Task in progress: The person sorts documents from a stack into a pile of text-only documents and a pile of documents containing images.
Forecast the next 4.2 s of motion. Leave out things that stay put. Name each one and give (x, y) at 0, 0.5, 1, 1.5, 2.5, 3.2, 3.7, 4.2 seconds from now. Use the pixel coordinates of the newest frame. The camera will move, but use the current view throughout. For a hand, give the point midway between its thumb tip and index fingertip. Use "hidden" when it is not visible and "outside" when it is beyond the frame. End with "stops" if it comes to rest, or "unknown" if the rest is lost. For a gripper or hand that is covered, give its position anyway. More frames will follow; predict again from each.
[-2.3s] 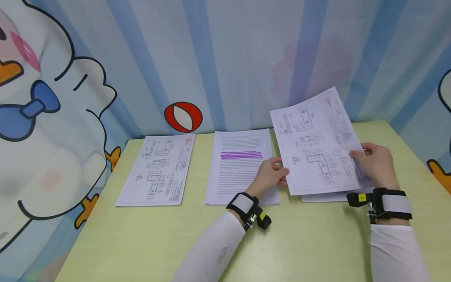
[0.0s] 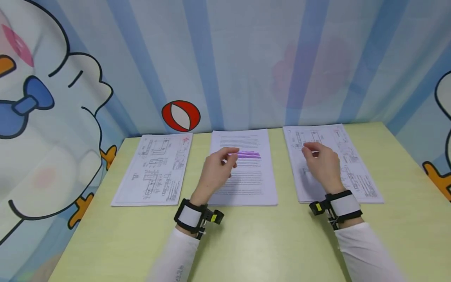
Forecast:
technical drawing sheet with red stamp: (155, 168) (155, 168) (155, 168) (155, 168) (162, 168) (170, 166) (171, 167) (175, 164)
left hand: (237, 152) (192, 149) (165, 156) (150, 163) (150, 168) (160, 169) stops
right hand: (298, 145) (262, 148) (230, 151) (201, 158) (188, 167) (198, 165) (199, 166) (203, 165)

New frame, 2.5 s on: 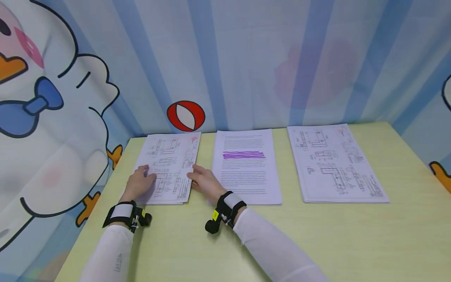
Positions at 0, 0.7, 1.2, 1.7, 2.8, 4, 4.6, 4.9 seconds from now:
technical drawing sheet with red stamp: (167, 167) (175, 166) (176, 166) (180, 164) (222, 135) (314, 142) (332, 161) (335, 162)
left hand: (156, 168) (165, 169) (166, 169) (168, 168) (201, 150) (281, 159) (295, 171) (295, 171)
right hand: (193, 167) (203, 164) (203, 165) (207, 165) (251, 144) (339, 147) (355, 163) (358, 169)

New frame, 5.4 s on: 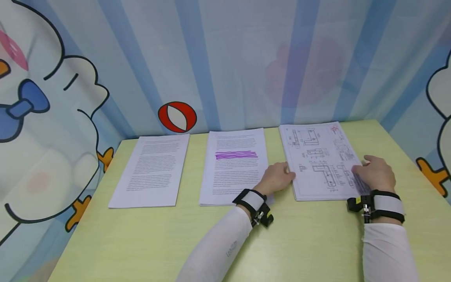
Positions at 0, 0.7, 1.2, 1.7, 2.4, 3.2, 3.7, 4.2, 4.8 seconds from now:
text-only sheet: (152, 169) (152, 169) (152, 169) (152, 169) (152, 169) (155, 169) (163, 169) (173, 164) (191, 138)
left hand: (287, 172) (265, 154) (224, 148) (175, 148) (141, 161) (142, 173) (146, 170) (159, 166) (167, 148)
right hand: (350, 162) (313, 141) (268, 146) (244, 150) (206, 155) (185, 168) (184, 170) (194, 167) (214, 149)

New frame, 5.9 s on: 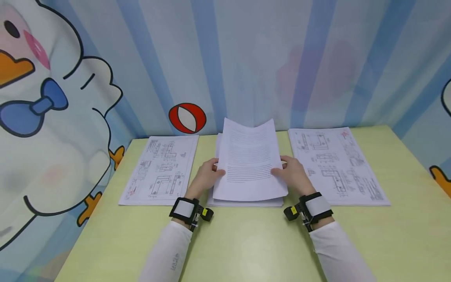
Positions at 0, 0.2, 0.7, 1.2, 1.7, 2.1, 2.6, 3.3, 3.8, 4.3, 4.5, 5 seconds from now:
technical drawing sheet with red stamp: (161, 169) (161, 169) (161, 169) (161, 169) (161, 169) (161, 169) (161, 169) (163, 169) (166, 170) (168, 169) (171, 169) (177, 169)
left hand: (223, 163) (222, 168) (219, 171) (214, 171) (194, 156) (170, 149) (149, 157) (149, 169) (152, 170) (156, 172) (157, 172) (166, 174)
right hand: (271, 162) (272, 165) (271, 170) (270, 171) (255, 157) (237, 150) (206, 152) (190, 167) (197, 165) (199, 166) (199, 166) (196, 168)

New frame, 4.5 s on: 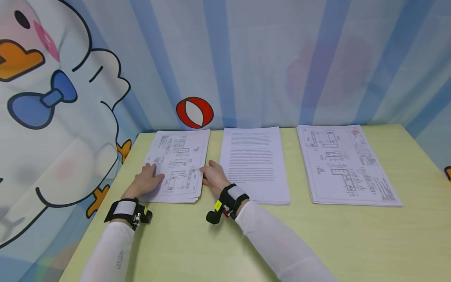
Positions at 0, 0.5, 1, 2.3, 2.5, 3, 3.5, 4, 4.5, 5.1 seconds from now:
technical drawing sheet with red stamp: (178, 164) (184, 165) (190, 158) (250, 138) (263, 134) (297, 131) (328, 140) (344, 155) (346, 161) (347, 163)
left hand: (164, 167) (173, 169) (171, 166) (221, 145) (232, 142) (263, 141) (293, 156) (308, 171) (307, 177) (311, 186)
right hand: (206, 162) (203, 164) (210, 158) (272, 142) (284, 143) (318, 140) (351, 146) (365, 156) (367, 161) (369, 162)

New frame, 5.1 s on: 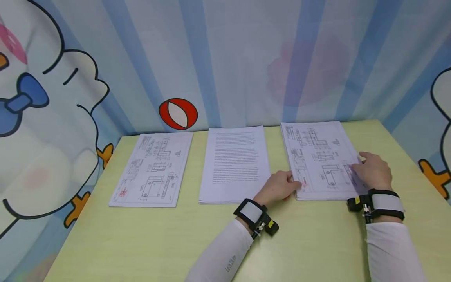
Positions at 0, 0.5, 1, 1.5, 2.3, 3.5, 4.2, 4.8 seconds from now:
technical drawing sheet with red stamp: (154, 168) (154, 168) (154, 168) (154, 168) (154, 168) (160, 168) (167, 169) (176, 164)
left hand: (293, 183) (281, 160) (238, 150) (181, 146) (146, 158) (145, 168) (155, 170) (162, 169)
right hand: (348, 158) (324, 144) (292, 140) (249, 142) (208, 153) (188, 164) (187, 167) (196, 162)

